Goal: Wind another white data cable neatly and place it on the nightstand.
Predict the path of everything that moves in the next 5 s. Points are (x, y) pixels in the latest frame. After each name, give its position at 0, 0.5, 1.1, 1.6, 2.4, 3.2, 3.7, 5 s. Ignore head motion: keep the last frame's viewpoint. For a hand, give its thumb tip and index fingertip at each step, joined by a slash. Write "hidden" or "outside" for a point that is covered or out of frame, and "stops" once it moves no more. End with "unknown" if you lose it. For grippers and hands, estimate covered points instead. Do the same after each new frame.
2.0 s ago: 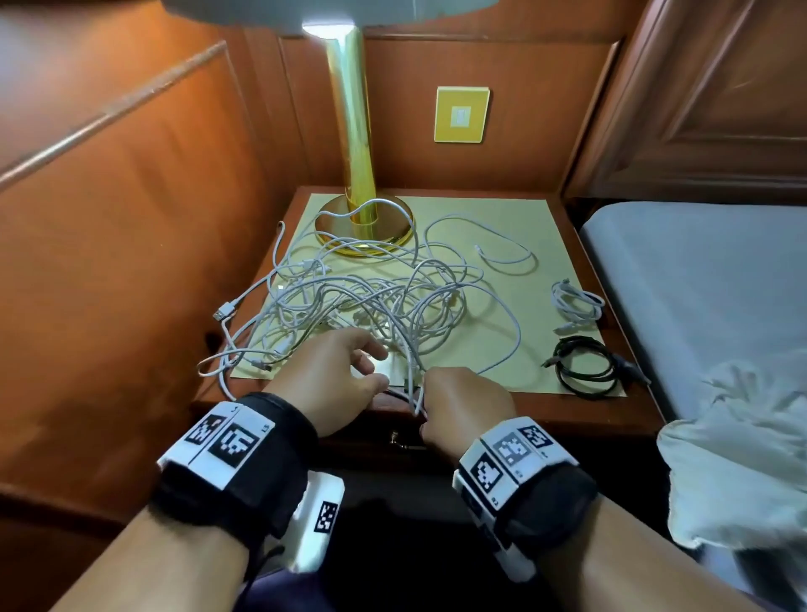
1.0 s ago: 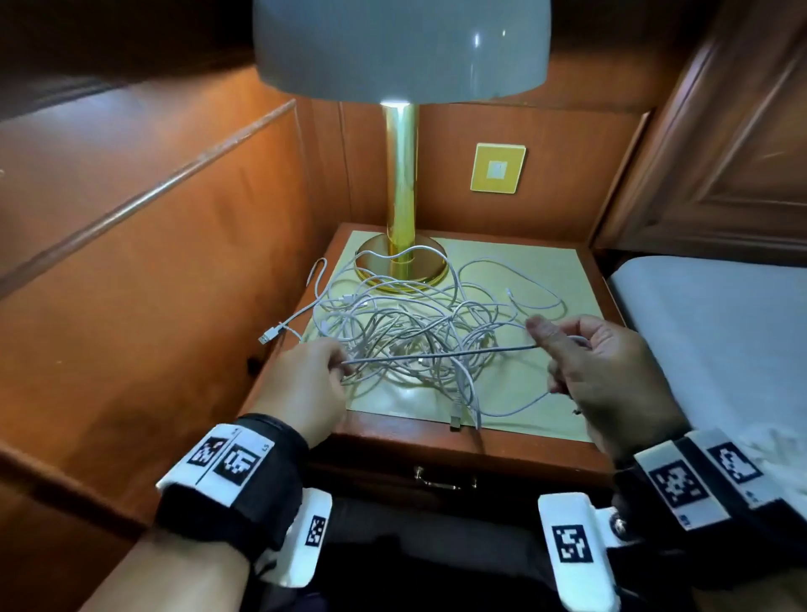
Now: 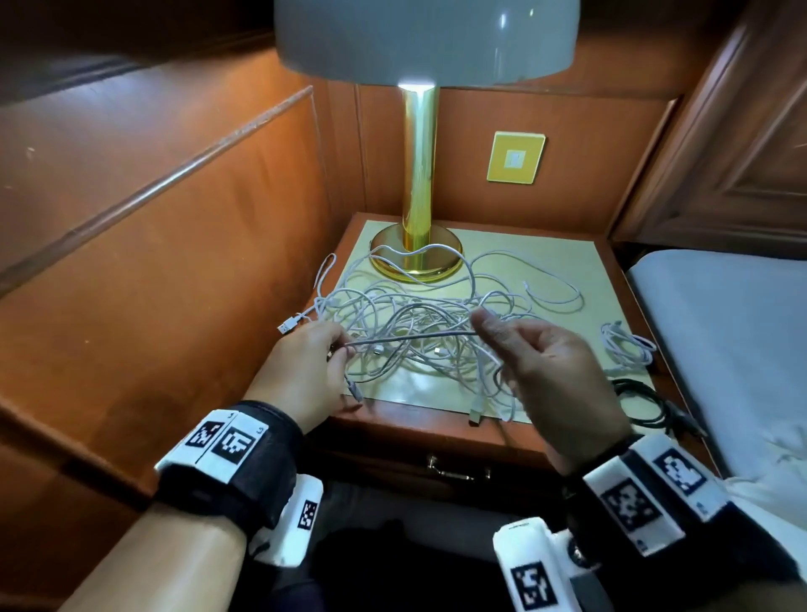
white data cable: (422, 336) (432, 417) (434, 352) (468, 339) (466, 342) (549, 316) (517, 328) (520, 356)
tangled bunch of white cables: (416, 326) (416, 326) (416, 326) (420, 337) (427, 314) (436, 331) (429, 332) (441, 326)
left hand: (349, 347)/(350, 352) (372, 362)/(382, 348) (364, 335)/(370, 321) (311, 310)/(325, 332) (430, 359)/(439, 333) (421, 338)/(417, 337) (436, 338)/(427, 337) (410, 339)/(435, 285)
right hand: (475, 313)/(501, 363) (442, 372)/(442, 360) (467, 329)/(512, 371) (500, 320)/(526, 344) (442, 331)/(481, 371) (483, 306)/(535, 334) (467, 306)/(506, 352) (531, 369)/(533, 378)

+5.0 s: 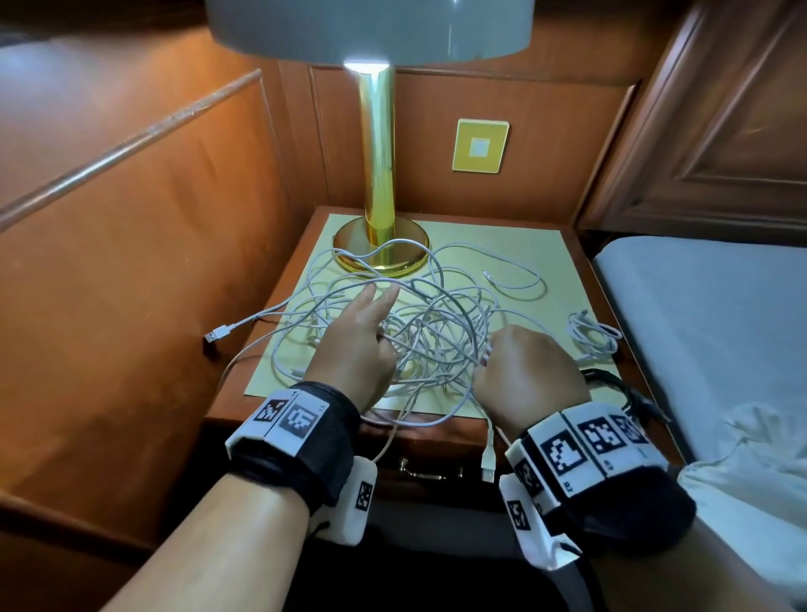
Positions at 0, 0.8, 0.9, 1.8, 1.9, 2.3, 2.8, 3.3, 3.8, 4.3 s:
white data cable: (485, 353) (546, 242) (582, 241) (498, 289) (496, 284) (502, 295) (489, 304) (497, 293) (572, 348) (470, 379)
tangled bunch of white cables: (403, 326) (388, 324) (386, 327) (395, 333) (393, 341) (393, 341) (393, 341) (393, 341) (378, 335) (382, 316)
left hand: (372, 341)/(397, 282) (389, 367)/(396, 288) (378, 360)/(394, 282) (407, 354)/(403, 328) (381, 340)/(384, 317) (346, 299)/(356, 300) (343, 316)/(349, 314) (348, 259)/(358, 241) (418, 423)/(384, 409) (365, 357)/(369, 355)
right hand: (497, 367)/(498, 377) (503, 208)/(506, 225) (542, 200)/(540, 224) (503, 252)/(503, 274) (503, 248)/(503, 273) (467, 260)/(477, 300) (448, 275)/(467, 314) (467, 267)/(471, 291) (549, 317)/(562, 341) (457, 380)/(468, 390)

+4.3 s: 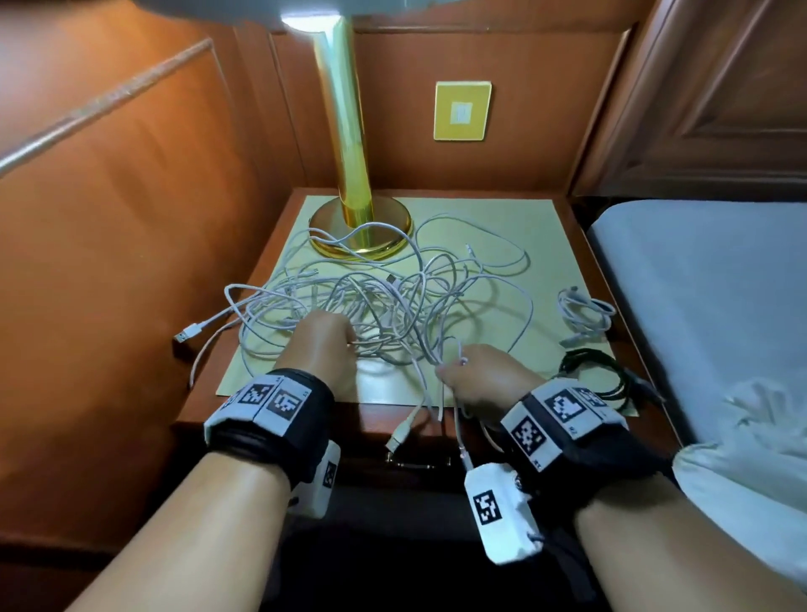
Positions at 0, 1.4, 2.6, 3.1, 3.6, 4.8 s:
white data cable: (451, 366) outside (631, 467) (618, 493) (624, 473) (593, 459)
tangled bunch of white cables: (359, 303) (355, 328) stops
left hand: (342, 348)/(347, 345) (497, 506)/(556, 513) (556, 448)/(553, 460) (596, 425)/(574, 452) (595, 392)/(585, 403) (571, 440)/(560, 434)
right hand: (439, 368)/(449, 379) outside (734, 409)/(688, 425) (660, 439)/(612, 472) (660, 478)/(605, 444) (618, 439)/(614, 444)

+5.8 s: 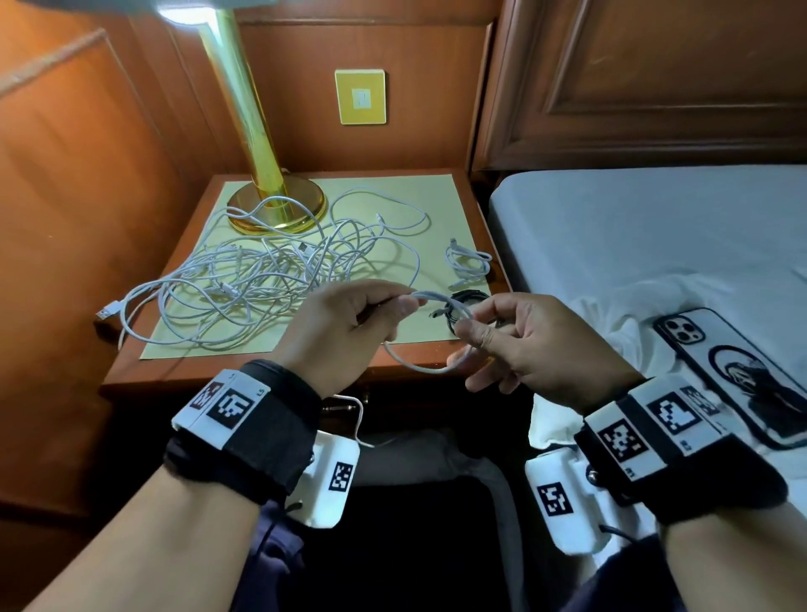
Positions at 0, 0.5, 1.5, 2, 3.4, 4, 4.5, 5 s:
white data cable: (429, 328) (416, 339) (446, 319) (434, 349) (464, 293) (433, 343) (445, 341) (426, 341)
left hand: (412, 296)/(429, 305) (410, 300)/(425, 293) (430, 332)/(432, 313) (423, 318)/(429, 302) (403, 346)/(445, 346) (419, 311)/(424, 335) (414, 305)/(430, 297) (402, 290)/(402, 293)
right hand: (452, 320)/(458, 328) (446, 328)/(428, 345) (450, 309)/(447, 337) (455, 312)/(460, 337) (468, 289)/(464, 307) (435, 314)/(429, 329) (464, 292)/(463, 333) (456, 295)/(464, 338)

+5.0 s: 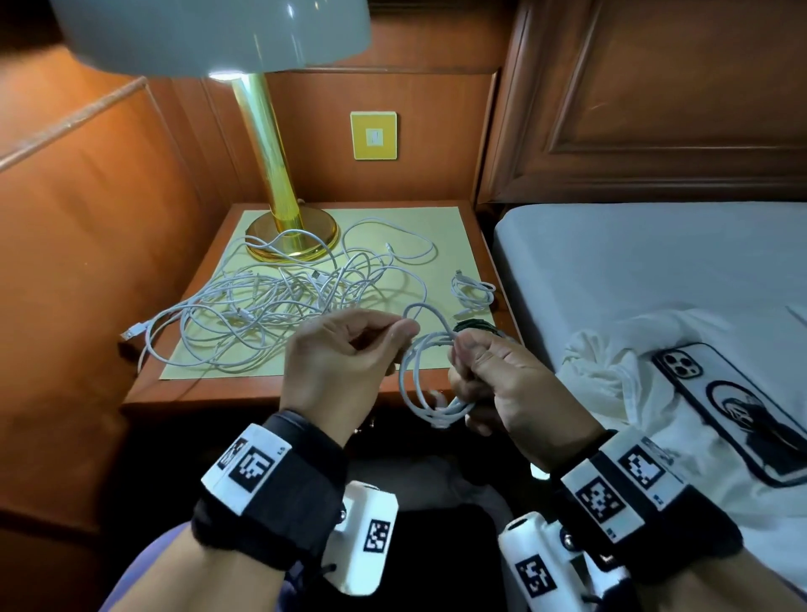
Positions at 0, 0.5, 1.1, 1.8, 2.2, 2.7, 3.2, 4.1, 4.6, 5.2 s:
white data cable: (432, 372) (436, 360) (467, 333) (457, 323) (444, 330) (442, 336) (455, 326) (442, 319) (448, 315) (455, 317)
left hand: (411, 323)/(411, 326) (421, 328)/(438, 319) (443, 337)/(421, 337) (425, 344)/(440, 332) (437, 336)/(450, 336) (451, 374)/(428, 372) (435, 358)/(424, 325) (426, 329)/(416, 305) (427, 321)/(422, 303) (430, 322)/(446, 305)
right hand: (461, 331)/(468, 371) (458, 323)/(455, 362) (495, 303)/(488, 338) (497, 304)/(494, 340) (477, 308)/(469, 344) (484, 310)/(470, 327) (486, 307)/(477, 323) (467, 321)/(461, 342) (470, 323)/(465, 341) (479, 320)/(470, 329)

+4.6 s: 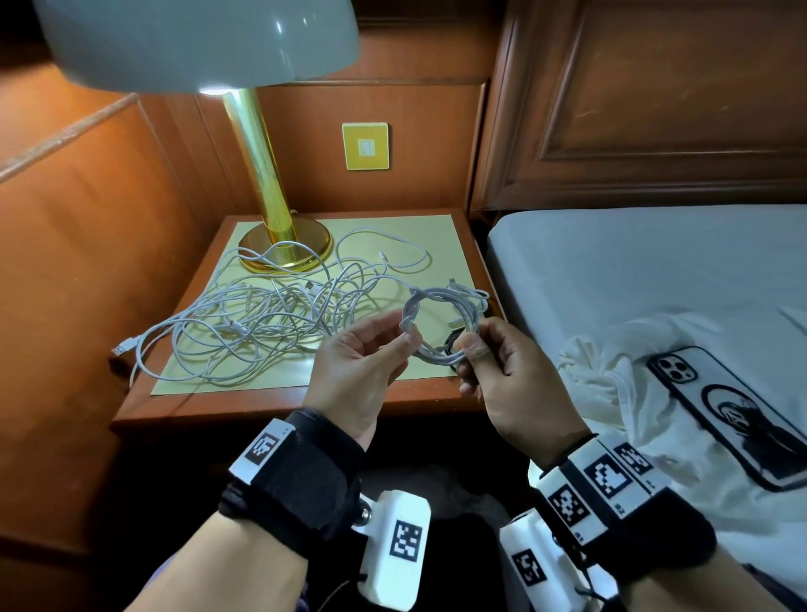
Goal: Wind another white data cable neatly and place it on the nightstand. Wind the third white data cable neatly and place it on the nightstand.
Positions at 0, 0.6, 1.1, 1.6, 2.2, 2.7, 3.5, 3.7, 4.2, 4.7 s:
white data cable: (440, 324) (448, 326) (442, 319) (443, 317) (438, 328) (431, 320) (470, 280) (465, 265) (473, 249) (459, 264)
left hand: (419, 332)/(414, 313) (423, 332)/(438, 314) (410, 333)/(433, 309) (411, 333)/(436, 315) (407, 330)/(433, 312) (405, 310)/(409, 293) (349, 323)/(348, 313) (370, 300)/(371, 293) (385, 277)/(390, 270) (381, 268)/(386, 264)
right hand: (463, 332)/(458, 350) (471, 329)/(463, 338) (463, 317)/(462, 327) (462, 317)/(468, 331) (463, 313)/(446, 324) (454, 317)/(445, 326) (483, 287)/(492, 287) (478, 272)/(479, 274) (481, 254)/(484, 260) (473, 256)/(486, 271)

